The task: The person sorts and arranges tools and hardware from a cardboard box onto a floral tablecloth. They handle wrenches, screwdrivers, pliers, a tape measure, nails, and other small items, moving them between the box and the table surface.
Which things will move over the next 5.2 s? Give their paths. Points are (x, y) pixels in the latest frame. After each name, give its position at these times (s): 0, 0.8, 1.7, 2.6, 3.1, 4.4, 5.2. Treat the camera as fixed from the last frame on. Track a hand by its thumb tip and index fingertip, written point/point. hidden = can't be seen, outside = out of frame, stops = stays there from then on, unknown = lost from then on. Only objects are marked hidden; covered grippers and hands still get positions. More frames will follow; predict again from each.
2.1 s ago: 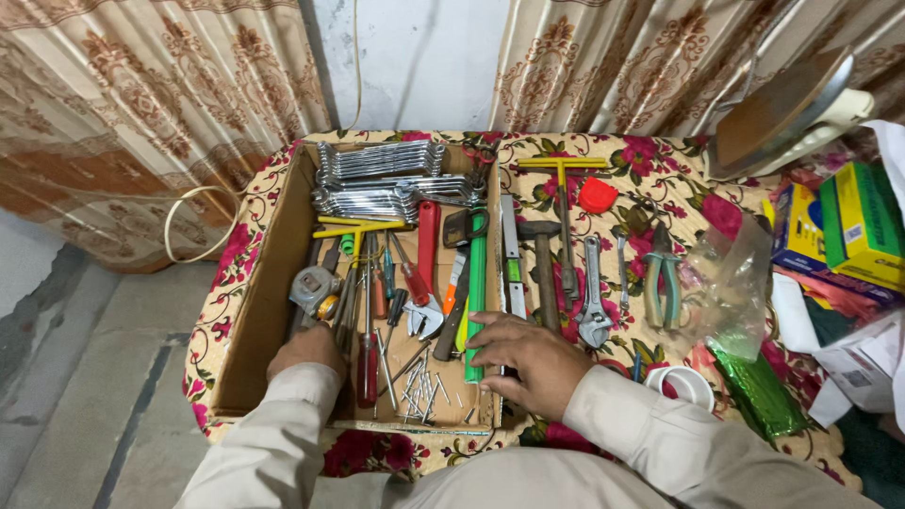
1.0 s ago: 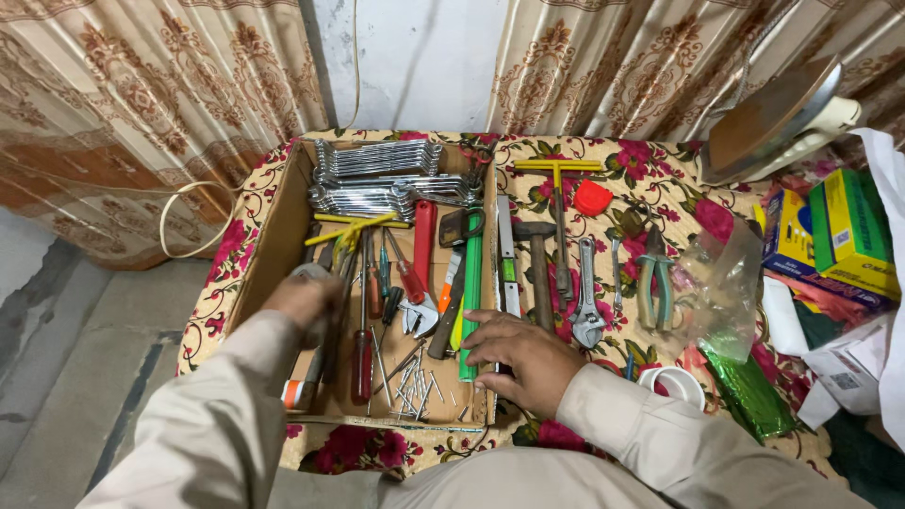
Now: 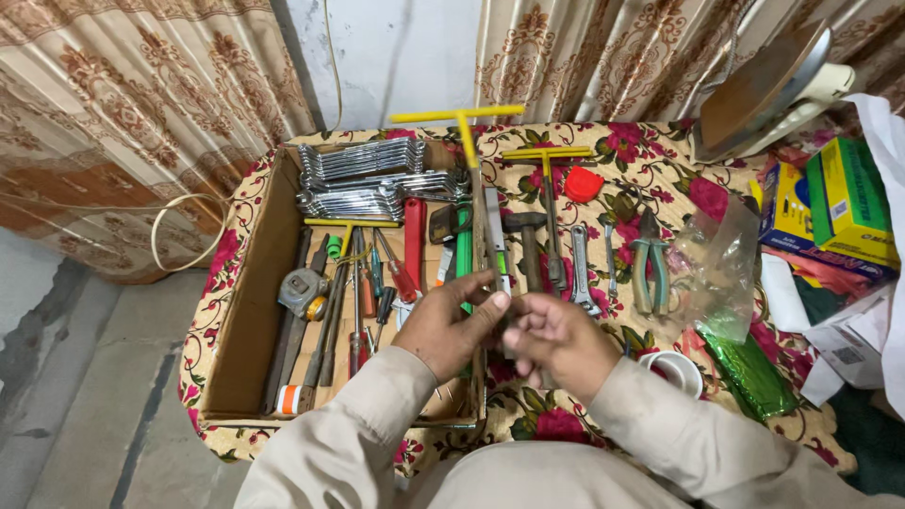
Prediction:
yellow-handled T socket wrench: (484, 226) (553, 220) stops
yellow-handled T socket wrench: (337, 291) (337, 291) (337, 291) (325, 285) (406, 258) (562, 205) (534, 219)
left hand: (506, 299)/(491, 273) (437, 350)/(439, 340) (417, 346)/(403, 329) (322, 307)/(328, 309) (443, 333)/(432, 329) (440, 346)/(446, 357) (448, 350)/(452, 356)
right hand: (510, 340)/(505, 324) (564, 260)/(566, 256) (467, 402)/(458, 362) (463, 406)/(456, 364) (443, 389)/(453, 354) (569, 251)/(571, 251) (498, 289)/(494, 261)

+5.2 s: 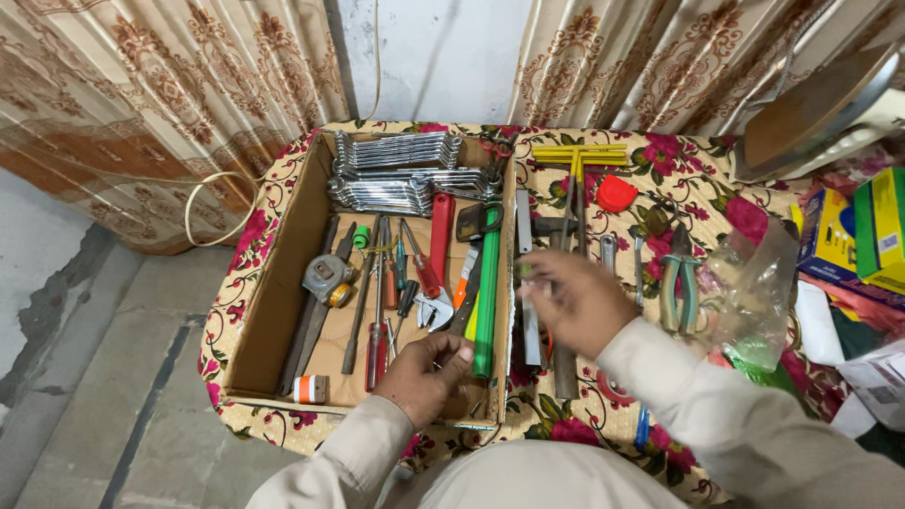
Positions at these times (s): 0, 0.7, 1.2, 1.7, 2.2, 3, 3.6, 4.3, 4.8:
dark metal T socket wrench: (362, 294) (362, 283) (351, 265) (346, 271) (369, 280) (492, 251) (548, 254) (586, 209) (579, 217)
left hand: (472, 351)/(474, 356) (360, 336)/(349, 336) (348, 271)/(356, 291) (335, 292)/(360, 305) (387, 339)/(393, 344) (510, 347)/(504, 326) (450, 353)/(430, 330) (443, 359)/(426, 360) (442, 356)/(423, 362)
right hand: (528, 293)/(525, 264) (479, 399)/(480, 382) (478, 400)/(474, 386) (476, 401)/(473, 387) (476, 403)/(471, 387) (492, 379)/(488, 336) (532, 339)/(532, 310) (582, 270)/(581, 253) (578, 277)/(580, 259)

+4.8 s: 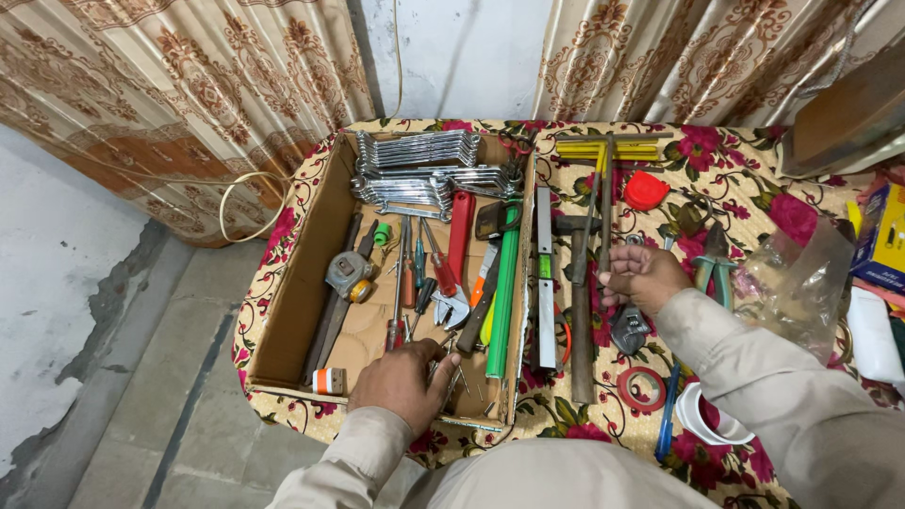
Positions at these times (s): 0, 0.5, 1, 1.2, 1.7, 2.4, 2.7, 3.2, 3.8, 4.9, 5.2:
small white and yellow tape roll: (361, 290) (361, 290) (361, 290) (361, 290) (361, 290) (358, 290) (419, 290) (544, 343) (620, 390) (612, 367) hidden
small white block with orange stripe: (328, 380) (328, 380) (328, 380) (328, 380) (328, 380) (328, 380) (328, 380) (328, 380) (328, 380) (328, 380) (364, 372)
left hand: (455, 358)/(438, 363) (457, 359)/(440, 361) (458, 360)/(441, 362) (455, 358)/(439, 361) (451, 364)/(440, 363) (392, 331)/(366, 288) (431, 321)/(413, 287) (544, 398)/(534, 347) (515, 370)/(510, 340) (479, 386)/(473, 367) (376, 350)/(369, 338)
right hand: (605, 277)/(608, 259) (605, 275)/(610, 258) (576, 315)/(567, 277) (587, 321)/(586, 293) (514, 349)/(502, 310) (489, 398)/(486, 387) (486, 391)/(473, 355) (544, 369)/(541, 321) (622, 408)/(619, 373) (610, 380)/(617, 355) (609, 360)/(609, 333)

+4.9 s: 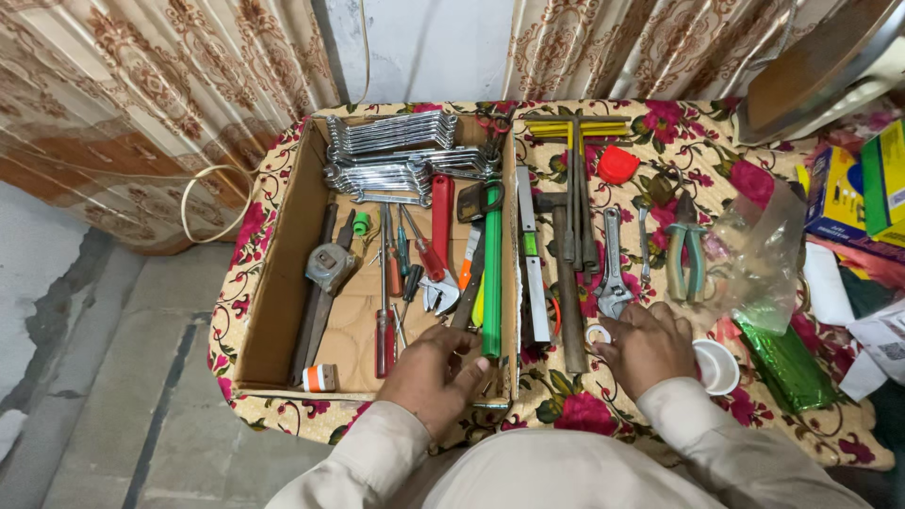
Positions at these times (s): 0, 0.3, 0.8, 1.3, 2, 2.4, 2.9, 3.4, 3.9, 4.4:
small white block with orange stripe: (318, 378) (359, 365) (436, 340) (529, 310) (672, 312) (655, 321) (613, 363) (607, 360) (602, 365) (605, 355)
left hand: (477, 367)/(468, 349) (365, 343)/(356, 332) (342, 354)/(331, 332) (540, 317)/(523, 266) (490, 376)/(482, 375) (488, 375)/(481, 371) (489, 375)/(480, 371) (486, 372)/(477, 372) (454, 350)/(454, 327) (332, 292)/(333, 243)
right hand: (598, 350)/(602, 325) (597, 330)/(595, 304) (565, 335)/(564, 312) (536, 356)/(523, 278) (655, 324)/(673, 291) (651, 338)/(649, 308) (639, 372)/(600, 354) (627, 368)/(617, 340) (603, 364)/(598, 340) (586, 361)/(579, 336)

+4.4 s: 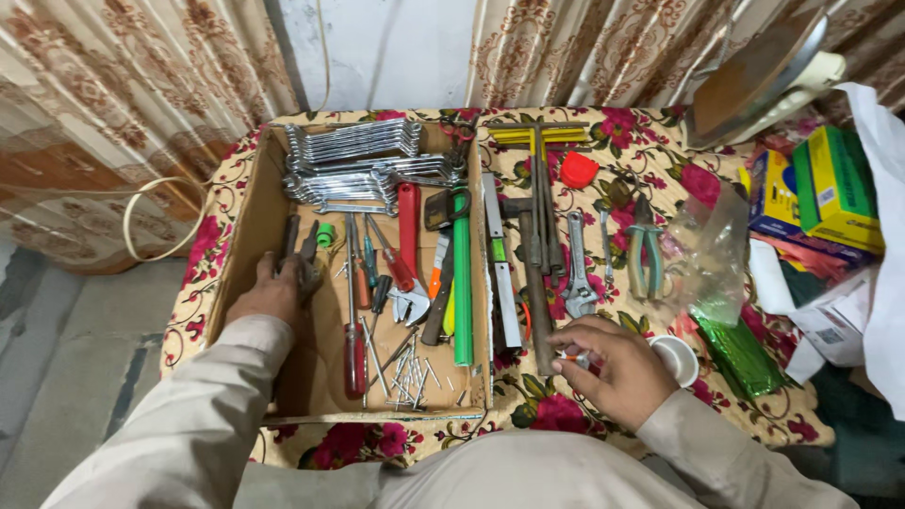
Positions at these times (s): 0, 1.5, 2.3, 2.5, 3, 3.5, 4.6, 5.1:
grey tape measure: (294, 276) (632, 294) (577, 161) stops
long flat steel ruler: (290, 238) (290, 238) (290, 238) (290, 238) (290, 238) (279, 292) (295, 295) (400, 262)
left hand: (297, 311)/(295, 259) (472, 375)/(447, 348) (475, 362)/(450, 345) (477, 357)/(452, 346) (465, 369)/(449, 350) (311, 352)/(279, 327) (312, 346)/(291, 335) (396, 311)/(389, 288)
right hand: (560, 368)/(551, 343) (631, 290)/(612, 277) (574, 182)/(589, 148) (588, 184)/(588, 153) (530, 275)/(524, 252) (480, 395)/(468, 355) (476, 398)/(466, 362) (483, 344)/(475, 314)

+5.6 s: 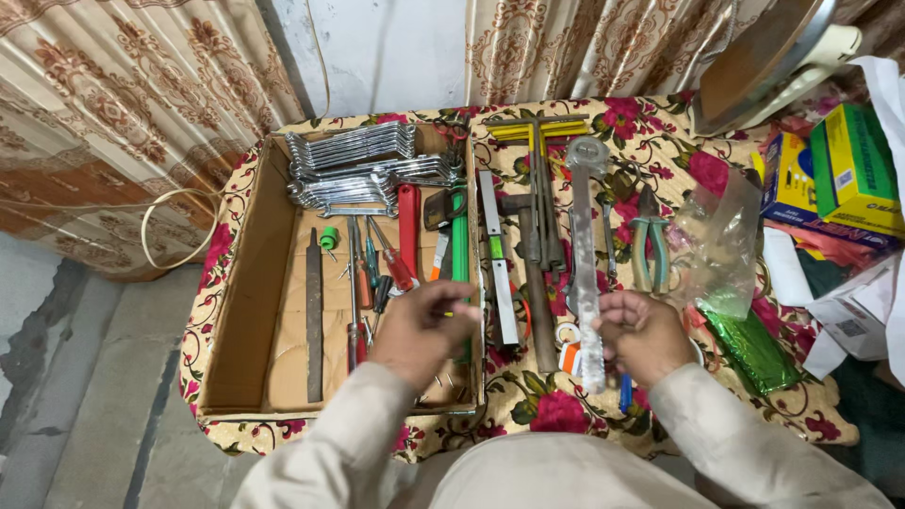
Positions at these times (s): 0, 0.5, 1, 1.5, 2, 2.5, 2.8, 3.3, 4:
long flat steel ruler: (585, 276) (576, 285) (511, 296) (525, 279) stops
flat metal file: (314, 315) (314, 315) (297, 313) (296, 308) (309, 311) (433, 284) (573, 300) (579, 292) (557, 283)
left hand: (475, 320)/(471, 296) (317, 340)/(292, 323) (332, 347)/(312, 331) (332, 355)/(301, 327) (335, 335)/(327, 342) (463, 321)/(467, 297) (452, 307)/(457, 302) (374, 318)/(377, 327) (381, 316)/(373, 315)
right hand: (593, 326)/(596, 309) (596, 318)/(591, 301) (551, 322)/(550, 307) (602, 323)/(596, 299) (529, 347)/(522, 327) (492, 325)/(477, 290) (569, 322)/(570, 304) (575, 314)/(582, 293) (548, 332)/(545, 309)

